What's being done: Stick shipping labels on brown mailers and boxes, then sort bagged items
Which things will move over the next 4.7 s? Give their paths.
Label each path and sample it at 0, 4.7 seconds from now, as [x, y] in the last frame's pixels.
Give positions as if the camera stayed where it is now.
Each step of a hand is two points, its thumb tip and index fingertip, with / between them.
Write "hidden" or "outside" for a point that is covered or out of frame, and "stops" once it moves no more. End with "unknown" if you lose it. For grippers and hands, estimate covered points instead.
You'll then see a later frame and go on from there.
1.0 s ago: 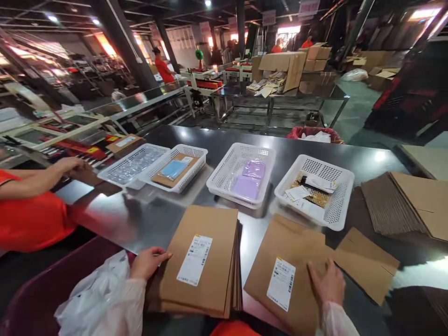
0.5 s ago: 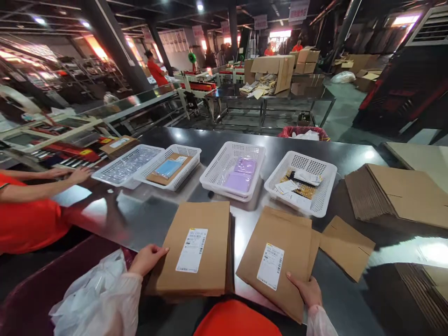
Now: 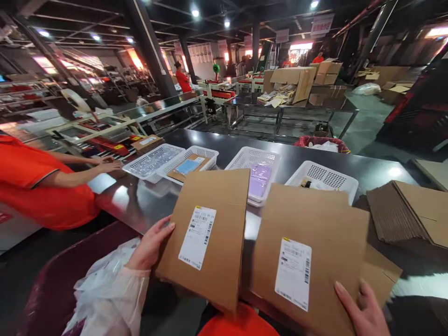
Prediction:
brown mailer with shipping label: [206, 235] [186, 156]
left hand: [180, 224]/[178, 219] [311, 240]/[308, 242]
right hand: [325, 270]/[329, 263] [326, 304]/[324, 312]

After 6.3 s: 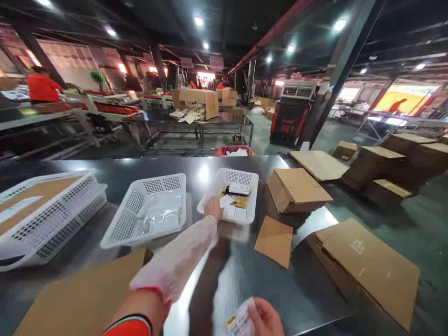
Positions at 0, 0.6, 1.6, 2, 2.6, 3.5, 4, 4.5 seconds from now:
strip of white shipping labels: [242, 322] outside hidden hidden outside outside outside outside
flat brown cardboard mailer: [81, 299] [81, 299] [81, 299] [81, 299] [81, 299] [103, 279] [109, 216] [109, 216]
left hand: [227, 207]/[227, 204] outside outside outside outside outside outside outside
right hand: [248, 304]/[243, 309] outside outside outside [71, 326]/[95, 282] [137, 286]/[157, 257] outside outside

